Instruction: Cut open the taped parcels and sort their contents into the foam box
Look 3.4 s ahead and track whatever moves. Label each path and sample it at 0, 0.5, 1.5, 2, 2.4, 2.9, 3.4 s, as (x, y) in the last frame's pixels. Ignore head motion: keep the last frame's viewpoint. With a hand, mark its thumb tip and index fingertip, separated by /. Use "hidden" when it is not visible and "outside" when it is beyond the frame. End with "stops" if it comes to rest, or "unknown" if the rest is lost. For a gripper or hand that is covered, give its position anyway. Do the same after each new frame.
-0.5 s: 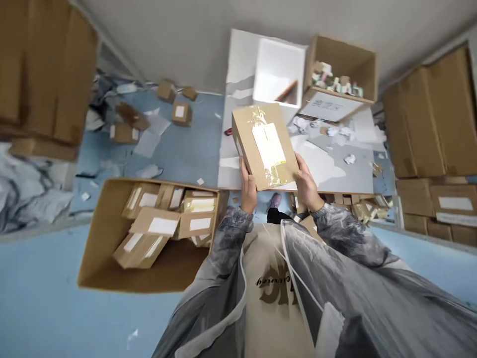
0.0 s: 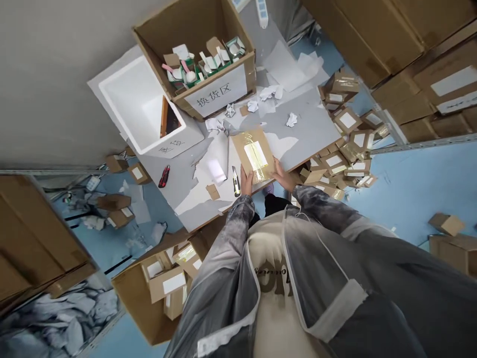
taped cardboard parcel with white labels: (254, 157) (255, 161) (249, 168) stops
black and yellow utility knife: (236, 182) (237, 180) (249, 156) (246, 160) (246, 164) (228, 181) (214, 196)
left hand: (251, 169)/(244, 163) (241, 187)/(236, 187) (245, 164)/(246, 154) (244, 168)/(245, 159) (243, 171)/(247, 161) (225, 190)/(233, 179) (213, 202)/(214, 193)
right hand: (267, 173)/(268, 156) (264, 160)/(267, 153) (264, 155)/(264, 155) (265, 155)/(264, 155) (266, 155)/(265, 154) (267, 155)/(268, 157) (261, 155)/(265, 150)

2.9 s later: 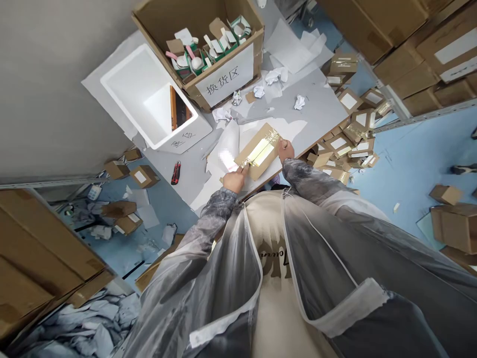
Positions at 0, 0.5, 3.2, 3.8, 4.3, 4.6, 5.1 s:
taped cardboard parcel with white labels: (259, 151) (261, 151) (279, 128) (274, 131) (276, 131) (276, 131) (279, 136)
black and yellow utility knife: (244, 167) (231, 183) (251, 170) (253, 147) (254, 145) (257, 146) (261, 158)
left hand: (241, 177)/(247, 165) (232, 190)/(231, 181) (253, 176)/(249, 173) (257, 152)/(251, 149) (256, 153)/(250, 148) (257, 154)/(251, 148) (260, 166)/(255, 158)
right hand: (281, 137)/(279, 141) (276, 137)/(277, 133) (261, 130)/(266, 125) (277, 129)/(269, 114) (279, 131)/(269, 118) (279, 133)/(268, 120) (280, 137)/(269, 125)

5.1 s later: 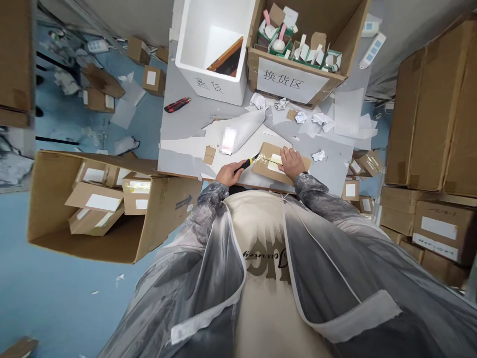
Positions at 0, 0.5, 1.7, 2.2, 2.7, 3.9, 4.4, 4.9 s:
taped cardboard parcel with white labels: (279, 164) (279, 165) (269, 168) (266, 164) (265, 163) (276, 165) (274, 169) (272, 167)
black and yellow utility knife: (247, 164) (243, 174) (250, 143) stops
left hand: (243, 170)/(246, 161) (239, 181)/(242, 173) (250, 156)/(257, 147) (272, 175)/(265, 155) (274, 174)/(262, 150) unknown
right hand: (278, 165)/(280, 150) (279, 167)/(280, 151) (290, 169)/(290, 169) (285, 169)/(284, 170) (279, 170)/(290, 154) (289, 166)/(289, 163) (292, 170)/(294, 165) (285, 174)/(295, 166)

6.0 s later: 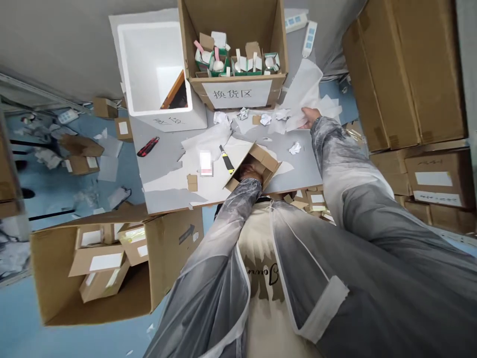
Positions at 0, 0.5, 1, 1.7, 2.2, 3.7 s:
small peach notebook: hidden hidden hidden (225, 158) (201, 184) (212, 162)
right hand: (301, 103)/(299, 113) (270, 146)/(281, 130) (255, 171)/(258, 157) (224, 151)/(220, 135) (204, 166)/(187, 153) (242, 156)/(230, 176)

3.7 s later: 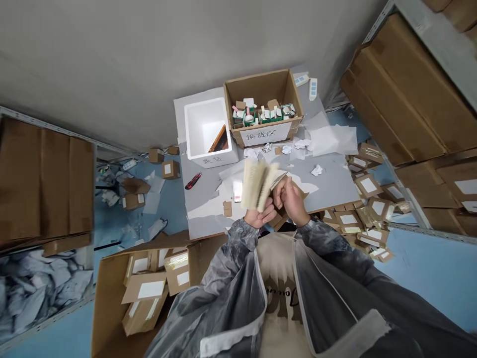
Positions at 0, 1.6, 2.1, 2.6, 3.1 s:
taped cardboard parcel with white labels: (287, 204) (274, 164) (328, 147) outside (389, 225)
left hand: (265, 185)/(261, 202) (210, 187)/(226, 157) unknown

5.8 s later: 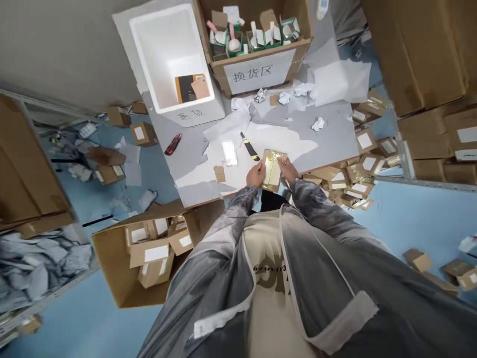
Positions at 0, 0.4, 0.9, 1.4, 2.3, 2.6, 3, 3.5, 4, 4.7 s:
black and yellow utility knife: (250, 148) (247, 143) (255, 157) (261, 155) (253, 166) (246, 171) (235, 177) (229, 187) (226, 186) (239, 184)
small yellow-taped parcel: (273, 170) (276, 166) hidden hidden (260, 163) (260, 163) (261, 162) (262, 162) (255, 162) (258, 166)
left hand: (265, 164)/(264, 162) (259, 147)/(251, 149) (257, 165)/(256, 163) (260, 160)/(259, 155) (250, 171)/(252, 163) (244, 175)/(246, 167) (235, 181)/(238, 173) (231, 189)/(233, 180) (228, 187)/(227, 180) (242, 187)/(239, 179)

